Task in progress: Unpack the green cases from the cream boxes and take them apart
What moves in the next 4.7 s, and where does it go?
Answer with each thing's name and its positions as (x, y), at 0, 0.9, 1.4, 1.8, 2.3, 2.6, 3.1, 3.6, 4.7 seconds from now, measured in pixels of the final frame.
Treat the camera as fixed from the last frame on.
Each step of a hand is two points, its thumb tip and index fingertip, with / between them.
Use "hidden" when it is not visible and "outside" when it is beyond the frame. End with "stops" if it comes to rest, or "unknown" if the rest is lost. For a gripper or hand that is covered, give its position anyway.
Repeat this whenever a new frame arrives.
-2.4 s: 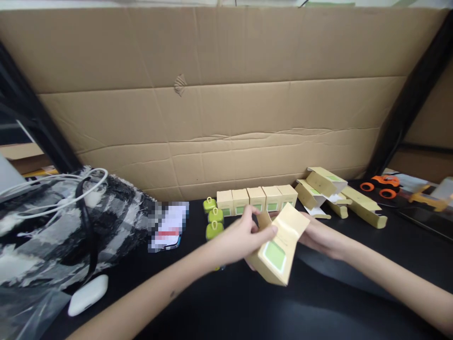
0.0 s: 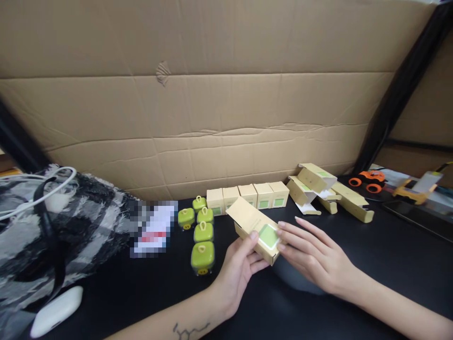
cream box with green label: (258, 232) (266, 249) (288, 249) (303, 179) (286, 206) stops
cream box with green label: (279, 194) (279, 194) (279, 194) (279, 194) (279, 194) (277, 193) (267, 261) (265, 256) (274, 279)
left hand: (254, 231)/(265, 230) (258, 233)/(267, 235) (258, 233)/(273, 240) (262, 238)/(275, 246) (267, 253)/(272, 253) (272, 263)/(279, 267) (273, 273)/(255, 225) (272, 274)/(254, 228) (275, 258)/(256, 246)
right hand: (290, 253)/(280, 251) (303, 297)/(272, 290) (322, 270)/(285, 251) (313, 187)/(295, 187) (285, 195)/(282, 188) (274, 191)/(270, 181) (279, 271)/(261, 233) (286, 278)/(279, 241) (279, 255)/(255, 253)

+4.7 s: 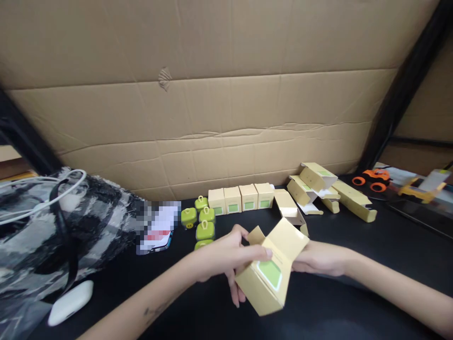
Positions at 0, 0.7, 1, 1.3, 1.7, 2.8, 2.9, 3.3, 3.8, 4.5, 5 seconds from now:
cream box with green label: (269, 274) (261, 269) (272, 281) (270, 288) (273, 293) (258, 229) (253, 230) (259, 246) (301, 183) (297, 196) (297, 196)
cream box with green label: (264, 195) (264, 195) (264, 195) (264, 195) (264, 195) (264, 195) (264, 195) (264, 195) (264, 195) (262, 196) (268, 208)
green case with yellow loop: hidden hidden (260, 206) (192, 218) (182, 236) stops
left hand: (272, 255)/(255, 244) (262, 242)/(250, 230) (275, 289)/(252, 261) (280, 318)/(265, 260) (280, 325)/(266, 264) (246, 226)/(262, 231) (243, 224)/(258, 228) (252, 233)/(252, 229) (252, 234)/(259, 248) (255, 241)/(260, 251) (264, 268)/(254, 238)
right hand: (276, 253)/(254, 251) (272, 235)/(253, 240) (261, 200)/(251, 189) (186, 233)/(184, 208) (178, 257)/(173, 232) (295, 274)/(276, 272) (291, 284)/(280, 288) (279, 277)/(255, 264) (318, 184)/(297, 188) (262, 191)/(256, 178) (268, 216)/(260, 192)

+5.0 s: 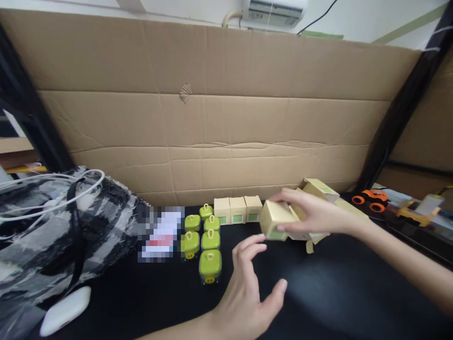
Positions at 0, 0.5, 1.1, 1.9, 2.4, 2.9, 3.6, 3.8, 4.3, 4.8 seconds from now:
cream box with green label: (277, 220) (283, 263) (282, 271) (288, 281) (282, 288) (302, 312) (265, 258) (262, 249) (272, 249) (275, 256)
green case with yellow loop: hidden hidden (276, 265) hidden hidden (182, 261) (183, 272) stops
left hand: (276, 282)/(267, 249) (280, 282)/(260, 238) (272, 288)/(263, 249) (282, 255)/(269, 258) (268, 254)/(268, 265) outside/(280, 271) (263, 255)/(264, 247) (255, 244)/(270, 245) (257, 244)/(271, 251) (256, 241)/(263, 243)
right hand: (279, 228)/(270, 204) (286, 280)/(270, 250) (292, 278)/(289, 267) (285, 256)/(266, 260) (280, 232)/(267, 241) (172, 283)/(168, 246) (267, 233)/(256, 217) (293, 271)/(268, 265) (311, 275)/(285, 266) (313, 302)/(277, 284)

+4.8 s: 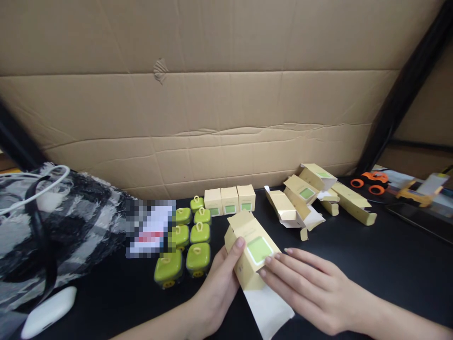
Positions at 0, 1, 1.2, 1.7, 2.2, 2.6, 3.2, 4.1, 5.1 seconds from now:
cream box with green label: (253, 255) (291, 185) (301, 185) (295, 194) stops
cream box with green label: (246, 197) (246, 197) (246, 197) (246, 197) (250, 209) (266, 257) (268, 269) (271, 281) (288, 279)
green case with yellow loop: hidden hidden hidden hidden hidden hidden (269, 262) hidden (268, 219)
left hand: (242, 234)/(252, 235) (241, 237)/(261, 248) (244, 239)/(262, 253) (255, 249)/(261, 260) (260, 287)/(266, 260) (267, 283)/(245, 238) (270, 288)/(254, 247) (264, 257)/(262, 269) (284, 295)/(254, 260)
right hand: (298, 300)/(263, 279) (315, 206)/(290, 199) (315, 192)/(297, 195) (269, 196)/(267, 186) (249, 215)/(246, 195) (269, 277)/(256, 246) (277, 259)/(269, 254) (268, 248)/(254, 256) (268, 218)/(256, 206)

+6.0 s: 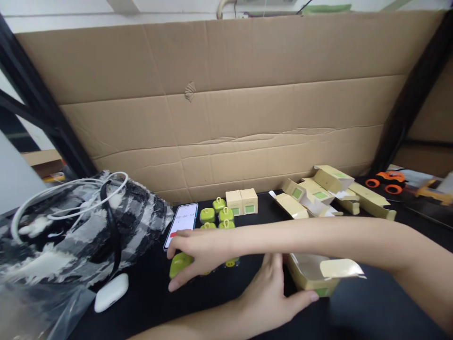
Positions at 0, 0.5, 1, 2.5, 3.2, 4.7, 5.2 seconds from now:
cream box with green label: (316, 275) (281, 231) (282, 229) (318, 182) stops
cream box with green label: (249, 201) (249, 201) (249, 201) (249, 201) (276, 231) (296, 267) (295, 260)
green case with yellow loop: hidden hidden hidden hidden hidden (297, 256) (281, 226)
left hand: (316, 298)/(291, 249) (279, 235)/(283, 235) (276, 230)/(289, 235) (284, 242)/(287, 257) (294, 273)/(281, 243) (302, 282)/(281, 244) (275, 229)/(302, 273)
right hand: (176, 285)/(174, 260) (316, 252)/(303, 224) (322, 253)/(306, 253) (349, 187)/(317, 178) (284, 236)/(270, 214) (314, 261)/(288, 240) (290, 237)/(280, 254)

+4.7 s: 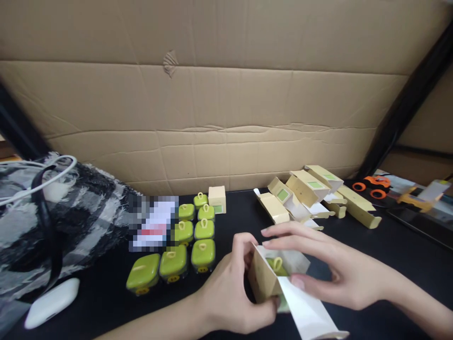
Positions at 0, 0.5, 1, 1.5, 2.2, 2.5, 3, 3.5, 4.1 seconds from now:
cream box with green label: (275, 279) (275, 269) (297, 295) (290, 284) (262, 244) (265, 252) (260, 250) (256, 246) (260, 246)
green case with yellow loop: (277, 268) (262, 232) (252, 206) (223, 223) stops
left hand: (278, 299)/(260, 252) (256, 234)/(280, 288) (296, 336)/(265, 272) (286, 316)/(264, 257) (256, 241)/(275, 245) (254, 240)/(265, 241) (252, 239)/(268, 239) (248, 235)/(268, 239) (253, 241)/(265, 235)
right hand: (294, 276)/(268, 251) (271, 243)/(258, 264) (254, 212)/(251, 192) (249, 212)/(240, 209) (310, 276)/(288, 267) (308, 319)/(279, 301) (302, 284)/(276, 267) (293, 303)/(281, 308) (291, 292)/(274, 275)

